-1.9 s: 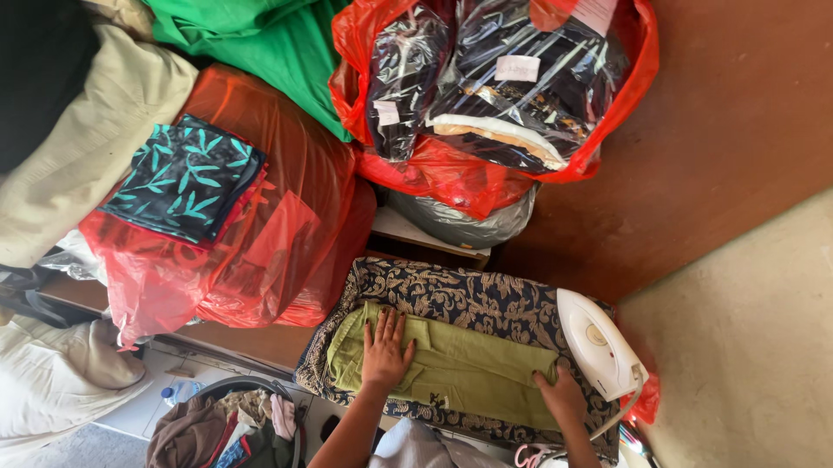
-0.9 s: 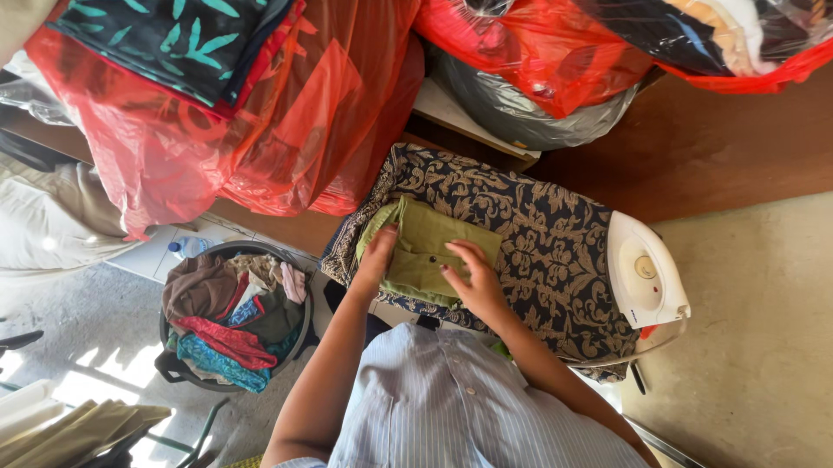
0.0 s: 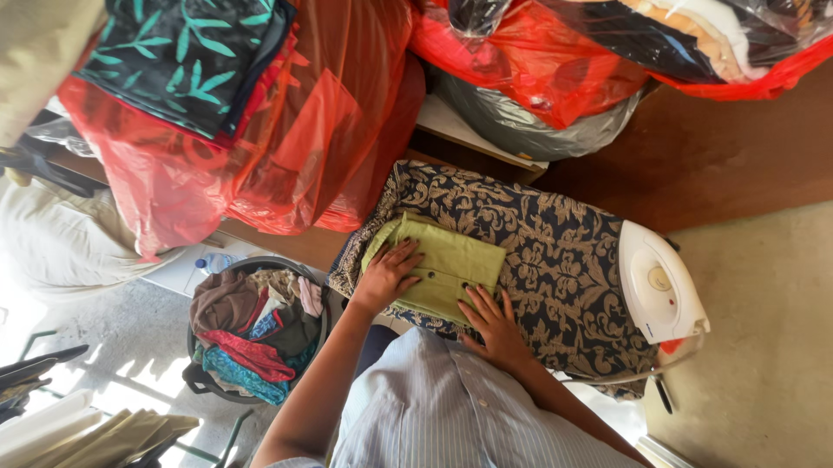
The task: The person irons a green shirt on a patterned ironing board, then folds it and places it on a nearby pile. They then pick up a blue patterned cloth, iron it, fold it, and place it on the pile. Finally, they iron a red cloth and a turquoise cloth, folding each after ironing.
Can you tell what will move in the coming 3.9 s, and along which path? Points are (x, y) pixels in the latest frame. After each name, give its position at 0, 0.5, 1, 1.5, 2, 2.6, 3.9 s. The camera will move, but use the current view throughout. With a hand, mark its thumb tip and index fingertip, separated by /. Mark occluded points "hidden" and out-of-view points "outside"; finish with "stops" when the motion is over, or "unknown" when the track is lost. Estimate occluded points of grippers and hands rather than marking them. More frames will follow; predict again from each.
olive green button shirt: (437, 269) (438, 268) (441, 271) (427, 269) (477, 267) stops
white clothes iron: (660, 283) (660, 283) (660, 283) (660, 283) (564, 273) (454, 263) (602, 291)
left hand: (416, 278)/(419, 255) (416, 288)/(414, 276) (411, 269)/(415, 238) (416, 282)/(412, 251) (377, 294)/(366, 284) (372, 292)/(367, 294) (371, 293)/(363, 286)
right hand: (464, 332)/(461, 302) (462, 315)/(463, 284) (464, 317)/(466, 286) (550, 276)/(564, 249) (563, 270)/(578, 248) (445, 255)/(463, 240) (595, 276)/(627, 261)

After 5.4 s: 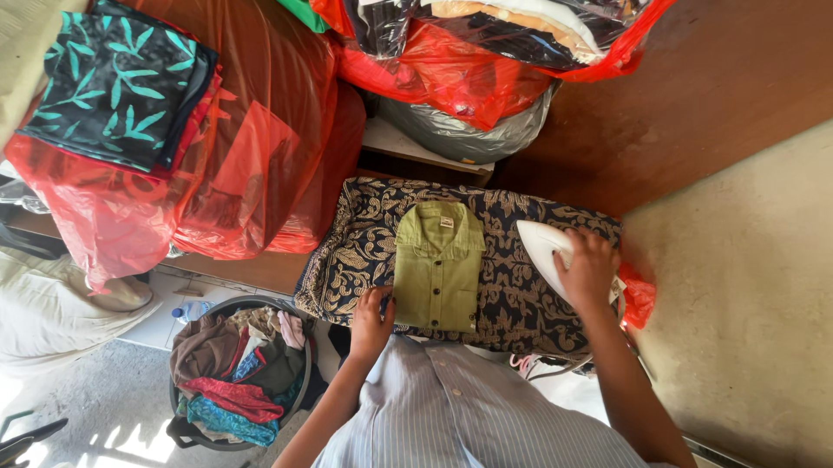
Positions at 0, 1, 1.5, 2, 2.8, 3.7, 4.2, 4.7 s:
olive green button shirt: (437, 266) (437, 266) (437, 266) (437, 266) (456, 295) (105, 49) (68, 50) (50, 48)
white clothes iron: (557, 260) (424, 263) (483, 298) (408, 206) stops
left hand: (390, 303)/(387, 288) (395, 307)/(388, 296) (384, 305)/(384, 298) (398, 306)/(395, 298) (423, 316)/(427, 297) (37, 85)/(15, 58) (63, 64)/(10, 17) (130, 87)/(90, 30)
right hand: (557, 254)/(571, 233) (429, 280)/(427, 251) (462, 312)/(465, 287) (516, 282)/(526, 266) (484, 318)/(477, 302) (158, 90)/(175, 29) (158, 63)/outside (136, 106)/(122, 44)

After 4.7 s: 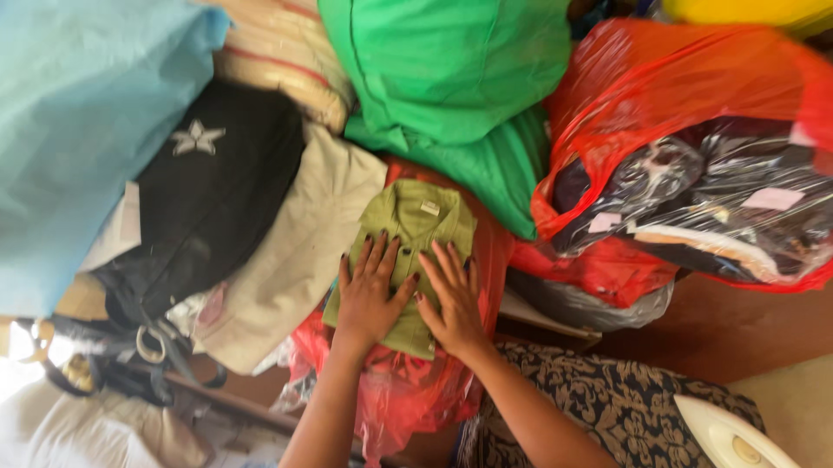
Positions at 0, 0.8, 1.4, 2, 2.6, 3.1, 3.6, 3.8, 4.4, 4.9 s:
left hand: (414, 279)/(392, 237) outside/(518, 427) (498, 441)/(505, 409) (504, 427)/(507, 396) (406, 327)/(405, 284) (385, 301)/(376, 257) (372, 359)/(358, 318) (382, 443)/(379, 419) outside outside
right hand: (420, 296)/(423, 254) (491, 414)/(503, 387) (503, 447)/(517, 416) (508, 435)/(517, 410) (445, 351)/(458, 310) (378, 319)/(393, 273) (403, 393)/(404, 347) (459, 465)/(446, 449) outside outside

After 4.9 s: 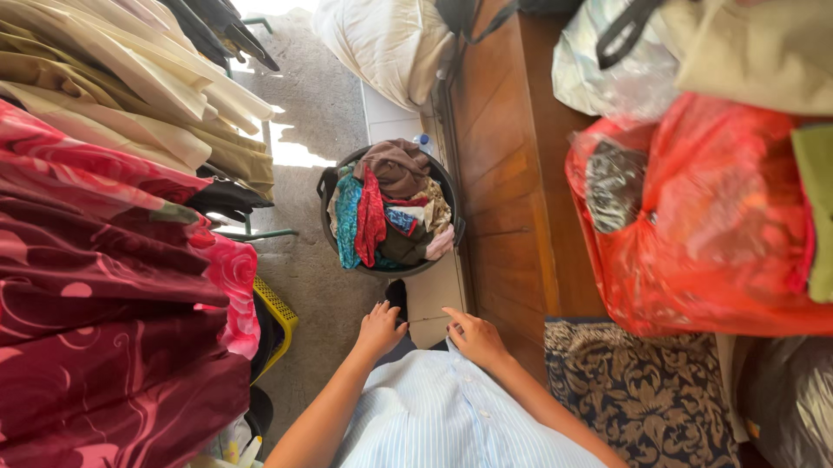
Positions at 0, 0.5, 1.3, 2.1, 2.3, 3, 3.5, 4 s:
blue leaf-patterned cloth: (401, 221) (401, 221) (385, 214) (332, 296) (376, 300) (703, 341) (786, 453) outside
red patterned cloth: (370, 218) (370, 218) (359, 212) (306, 300) (356, 295) (660, 306) (820, 449) (768, 462)
red patterned cloth: (407, 202) (407, 202) (407, 202) hidden hidden (642, 388) outside outside
turquoise patterned cloth: (348, 221) (348, 221) (348, 221) hidden hidden (619, 340) (695, 451) (666, 451)
left hand: (406, 325)/(397, 308) (372, 310)/(353, 292) (357, 243)/(354, 238) (336, 294)/(329, 293) (363, 279)/(359, 274) (602, 275)/(633, 276) (683, 395)/(725, 400) (675, 416)/(700, 441)
right hand: (451, 329)/(445, 309) (438, 303)/(434, 287) (397, 228)/(396, 219) (340, 323)/(339, 310) (380, 326)/(380, 315) (699, 438)/(687, 407) outside outside

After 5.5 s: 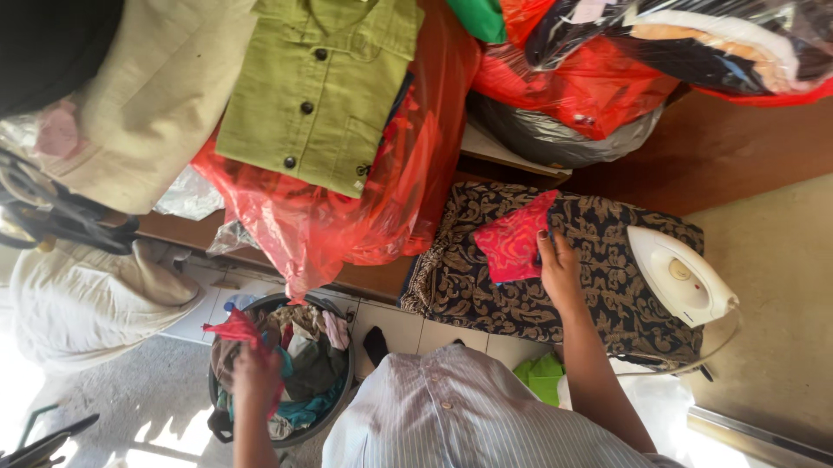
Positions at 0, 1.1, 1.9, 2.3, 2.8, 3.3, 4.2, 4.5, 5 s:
blue leaf-patterned cloth: hidden (480, 262) (501, 318) (521, 317) (519, 280) (521, 303) (530, 309) (518, 305) (497, 299)
red patterned cloth: (239, 330) (287, 331) stops
red patterned cloth: (515, 241) hidden (495, 272) stops
turquoise patterned cloth: (297, 411) (287, 387) stops
left hand: (272, 348)/(248, 334) (452, 305)/(454, 288) (486, 300)/(497, 284) (457, 290)/(460, 277) (413, 302)/(419, 290) (369, 325)/(375, 312) (353, 319)/(354, 303) (330, 324)/(325, 313) (403, 335)/(413, 321)
right hand: (542, 233)/(534, 242) (479, 282)/(478, 278) (509, 296)/(504, 293) (570, 293)/(565, 288) (611, 288)/(612, 278) (641, 291)/(644, 278) (678, 314)/(692, 306) (665, 309)/(676, 301) (557, 314)/(561, 290)

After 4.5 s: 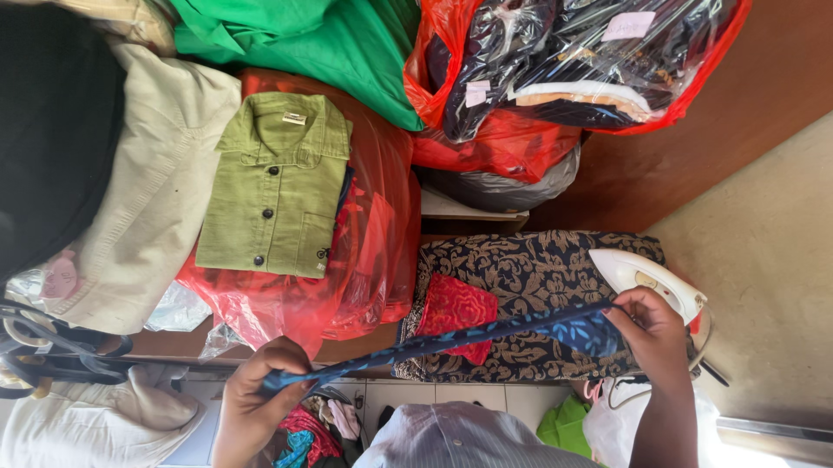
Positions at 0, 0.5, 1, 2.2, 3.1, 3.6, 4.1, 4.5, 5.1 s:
blue leaf-patterned cloth: (475, 335) (459, 335) (403, 393) outside outside (437, 388) (532, 384) (688, 218) (513, 305)
red patterned cloth: (457, 315) (457, 315) (457, 315) (460, 323) outside hidden hidden hidden hidden
left hand: (309, 386)/(302, 375) (380, 385)/(386, 370) (382, 420)/(380, 410) outside/(343, 462) outside (414, 415)/(409, 404) (474, 373)/(486, 360) (609, 216)/(629, 191) (452, 343)/(457, 340)
right hand: (608, 314)/(614, 304) (517, 339)/(515, 315) (428, 378)/(423, 369) (475, 326)/(493, 309) (340, 433)/(326, 455) (469, 390)/(467, 389) (602, 380)/(586, 376) (786, 226)/(768, 223) (530, 362)/(537, 362)

